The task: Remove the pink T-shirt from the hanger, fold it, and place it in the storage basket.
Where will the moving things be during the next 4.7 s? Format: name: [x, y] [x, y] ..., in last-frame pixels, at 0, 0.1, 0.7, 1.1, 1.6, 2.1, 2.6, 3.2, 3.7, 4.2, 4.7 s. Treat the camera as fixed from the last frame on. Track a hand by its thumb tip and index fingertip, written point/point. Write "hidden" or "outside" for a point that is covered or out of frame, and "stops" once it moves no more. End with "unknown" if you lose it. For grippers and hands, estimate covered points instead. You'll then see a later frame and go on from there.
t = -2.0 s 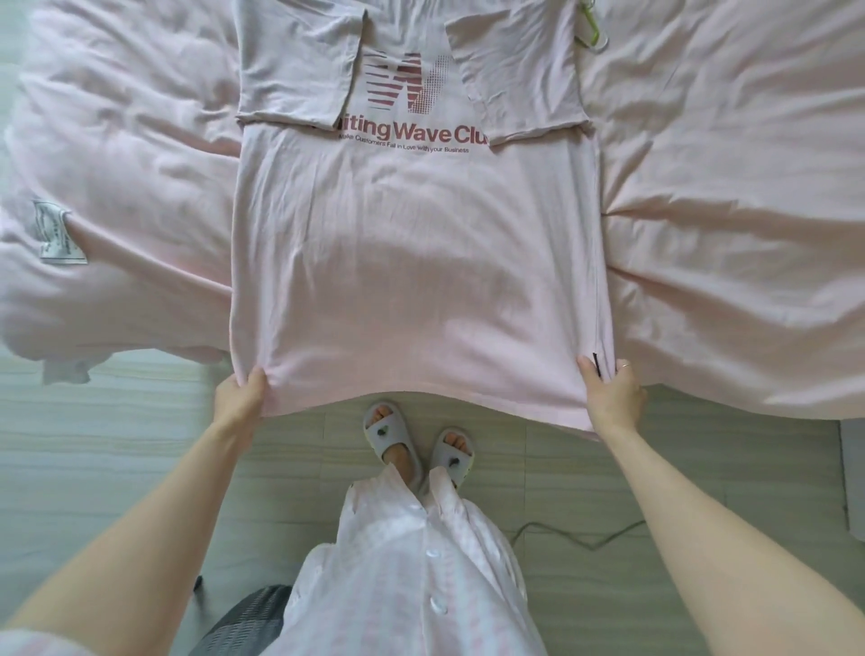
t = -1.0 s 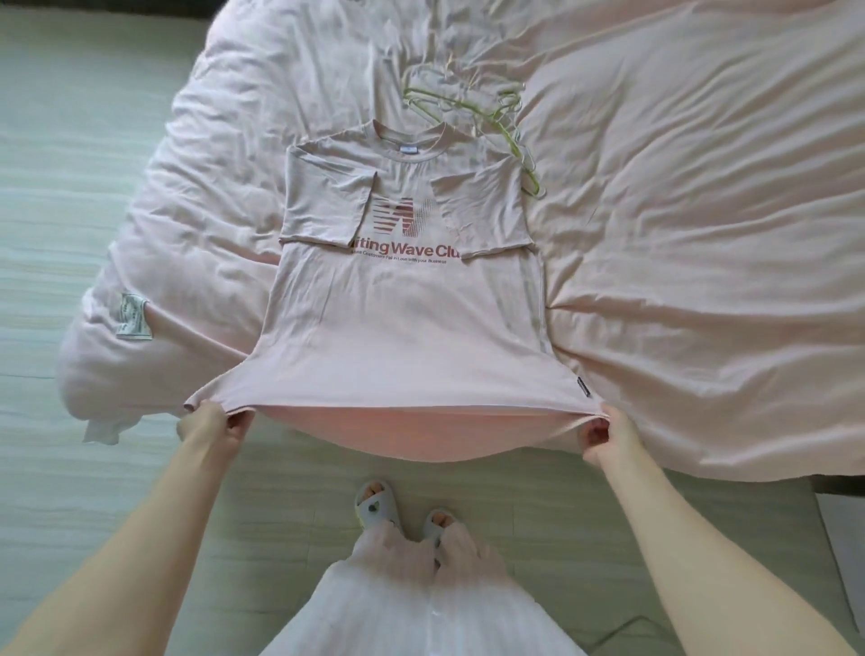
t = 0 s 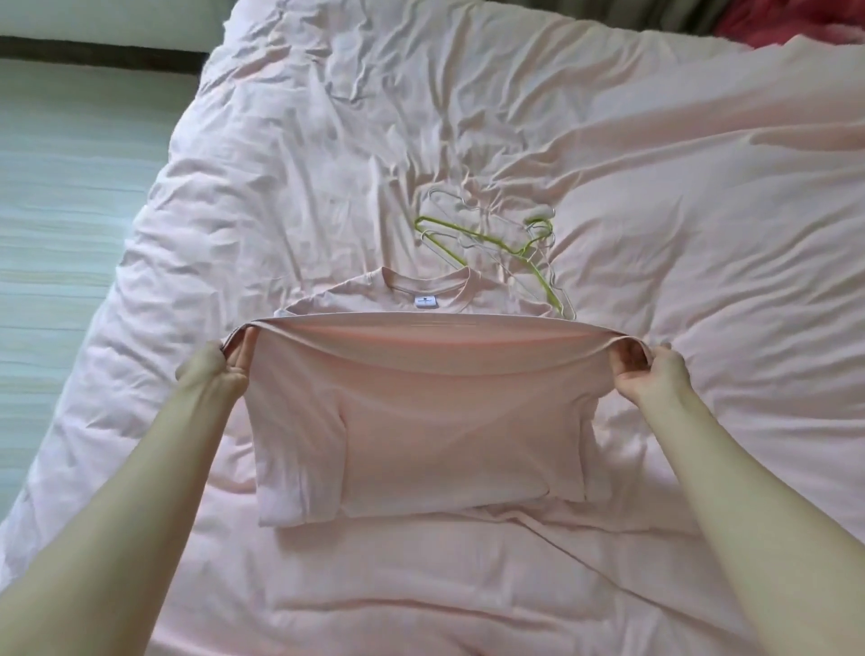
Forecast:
pink T-shirt: [430, 399] [427, 392] [429, 373] [426, 373] [425, 381] [423, 374] [431, 374] [425, 379] [417, 380] stops
left hand: [228, 342]/[232, 335] [232, 329]/[237, 324] [284, 308]/[279, 308] [314, 297]/[321, 287] [347, 310]/[350, 305] [326, 288]/[311, 279] [300, 431]/[282, 424] [277, 484]/[274, 488] [245, 464]/[245, 471] [239, 465]/[242, 472] [350, 482]/[351, 461]
right hand: [651, 339]/[640, 336] [634, 321]/[621, 316] [556, 291]/[548, 292] [510, 290]/[508, 303] [515, 296]/[515, 312] [529, 277]/[525, 276] [426, 360]/[422, 365] [398, 466]/[399, 443] [399, 470]/[398, 445] [408, 464]/[404, 457] [555, 472]/[560, 457]

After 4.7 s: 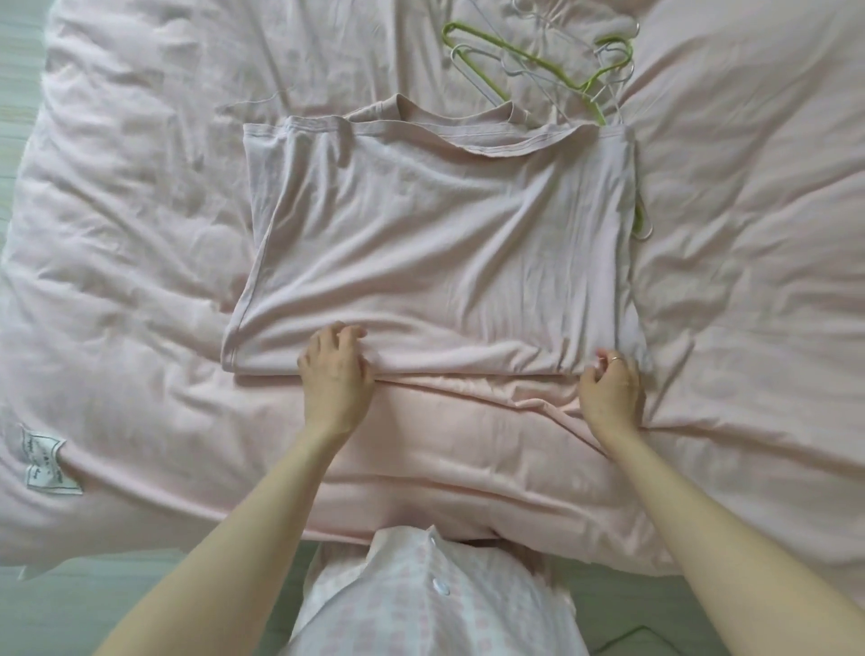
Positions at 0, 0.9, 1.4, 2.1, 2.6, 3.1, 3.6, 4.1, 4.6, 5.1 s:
pink T-shirt: [439, 246] [460, 249] [463, 248] [448, 245] [443, 240] [444, 248] [446, 248] [437, 248] [437, 228] [432, 226]
left hand: [357, 364]/[358, 341] [444, 369]/[438, 343] [428, 352]/[425, 338] [263, 171]/[258, 169] [253, 166]/[255, 176] [280, 133]/[278, 130] [276, 138]/[272, 139] [241, 116]/[238, 114] [264, 149]/[252, 159] [239, 153]/[237, 158]
right hand: [594, 369]/[600, 354] [670, 353]/[674, 356] [656, 320]/[666, 308] [403, 219]/[408, 183] [392, 198]/[395, 163] [423, 161]/[427, 128] [434, 148]/[442, 117] [482, 163]/[501, 145] [348, 188]/[359, 170] [328, 220]/[328, 181]

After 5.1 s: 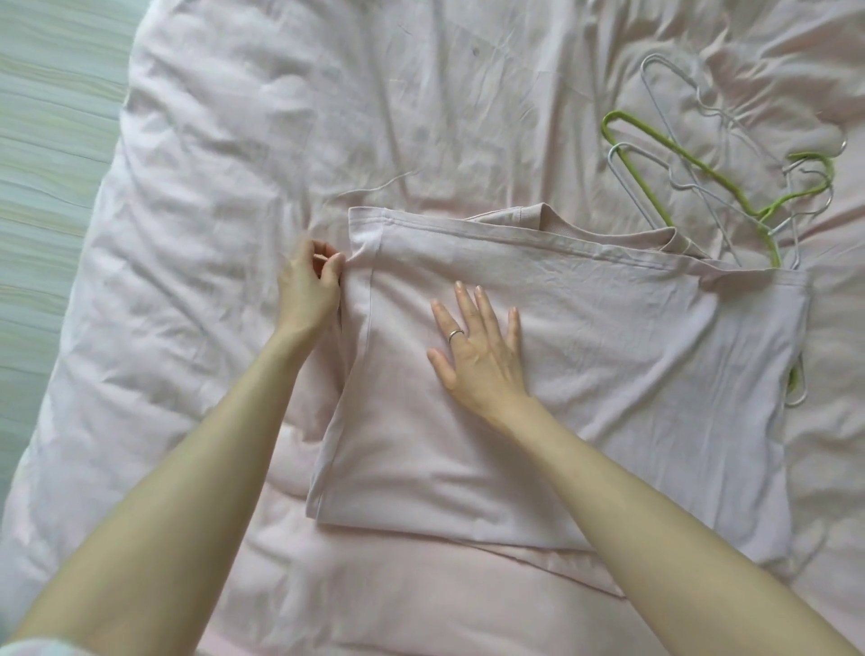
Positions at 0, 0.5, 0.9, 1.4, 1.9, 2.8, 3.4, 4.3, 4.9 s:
pink T-shirt: [561, 385] [559, 394] [560, 396] [569, 406] [738, 480] [694, 421] [684, 408] [677, 400] [717, 438]
left hand: [340, 253]/[337, 258] [336, 332]/[345, 343] [341, 393]/[337, 409] [382, 442]/[371, 442] [776, 511]/[756, 491] [591, 518]/[561, 491] [594, 413]/[562, 382] [601, 421]/[575, 413] [623, 527]/[601, 516]
right hand: [432, 345]/[436, 294] [407, 408]/[406, 355] [429, 444]/[429, 391] [529, 502]/[541, 455] [813, 521]/[744, 496] [765, 528]/[766, 535] [713, 387]/[712, 350] [795, 358]/[781, 372] [752, 538]/[742, 528]

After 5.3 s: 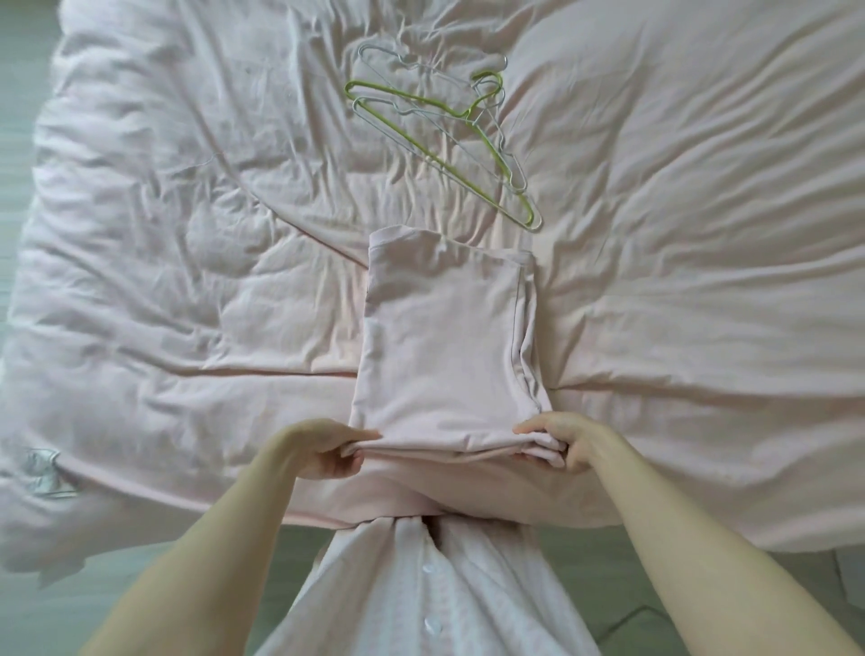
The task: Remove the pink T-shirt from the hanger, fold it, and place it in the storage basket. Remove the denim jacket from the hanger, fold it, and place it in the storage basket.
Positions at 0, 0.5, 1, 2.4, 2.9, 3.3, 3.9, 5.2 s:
pink T-shirt: [450, 349] [449, 295] [448, 286] outside outside outside outside outside
left hand: [380, 439]/[367, 443] [354, 299]/[359, 296] [385, 272]/[374, 293] outside outside outside outside unknown
right hand: [512, 436]/[517, 443] [521, 297]/[527, 304] [509, 269]/[524, 291] outside outside outside outside unknown

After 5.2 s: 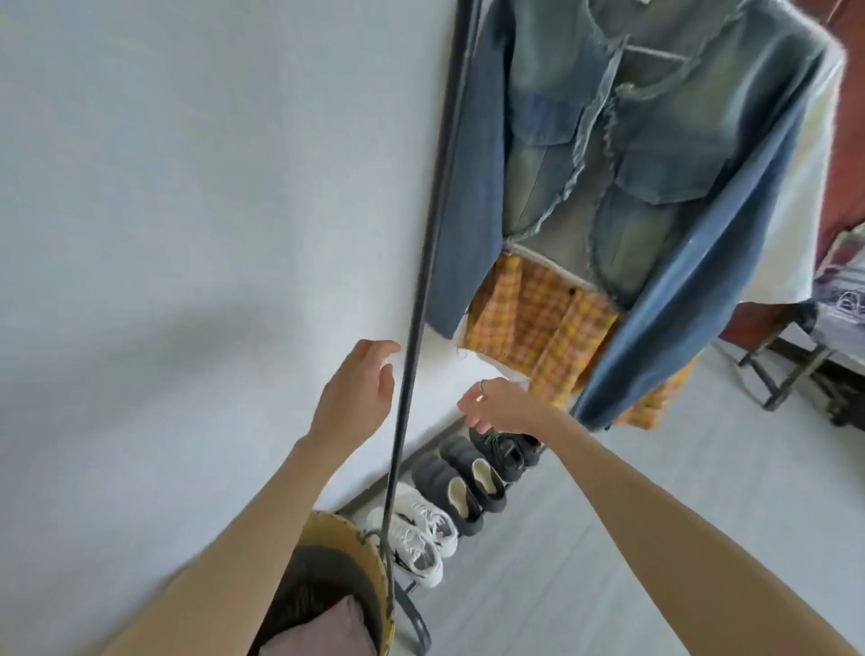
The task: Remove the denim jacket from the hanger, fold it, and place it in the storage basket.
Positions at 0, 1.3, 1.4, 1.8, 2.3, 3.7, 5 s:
denim jacket: [635, 162] [660, 130] [660, 130] [737, 80] [855, 369] hidden hidden
light blue wire hanger: [651, 34] outside outside outside outside hidden hidden
left hand: [384, 363]/[397, 344] outside outside outside [732, 215]/[744, 190] unknown
right hand: [460, 402]/[463, 409] outside outside outside outside unknown

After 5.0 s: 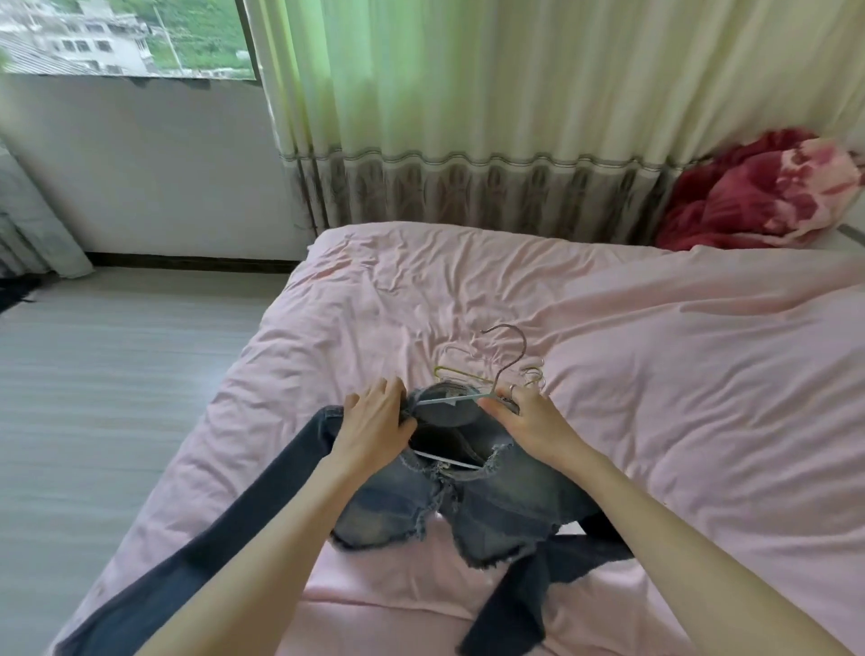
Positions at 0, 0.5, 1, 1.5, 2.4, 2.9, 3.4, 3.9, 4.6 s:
denim jacket: [453, 487] [443, 495] [452, 496] [470, 500] [458, 493] [454, 485] [450, 471] [469, 455] [442, 429]
light blue wire hanger: [470, 419] [470, 432] [497, 435] [504, 361] [517, 376] [512, 386] [510, 379] [510, 379] hidden
left hand: [407, 411]/[399, 401] [331, 434]/[347, 416] [376, 408]/[388, 423] [418, 439]/[410, 447] [374, 440]/[371, 442] [387, 435]/[382, 434] [381, 397]/[380, 398] [425, 415]/[412, 387] [334, 341]/[313, 371]
right hand: [477, 397]/[491, 416] [491, 412]/[511, 437] [521, 424]/[516, 418] [512, 358]/[509, 363] [528, 367]/[521, 365] [517, 394]/[525, 395] [497, 418]/[489, 417] [540, 383]/[572, 400] [565, 344]/[593, 374]

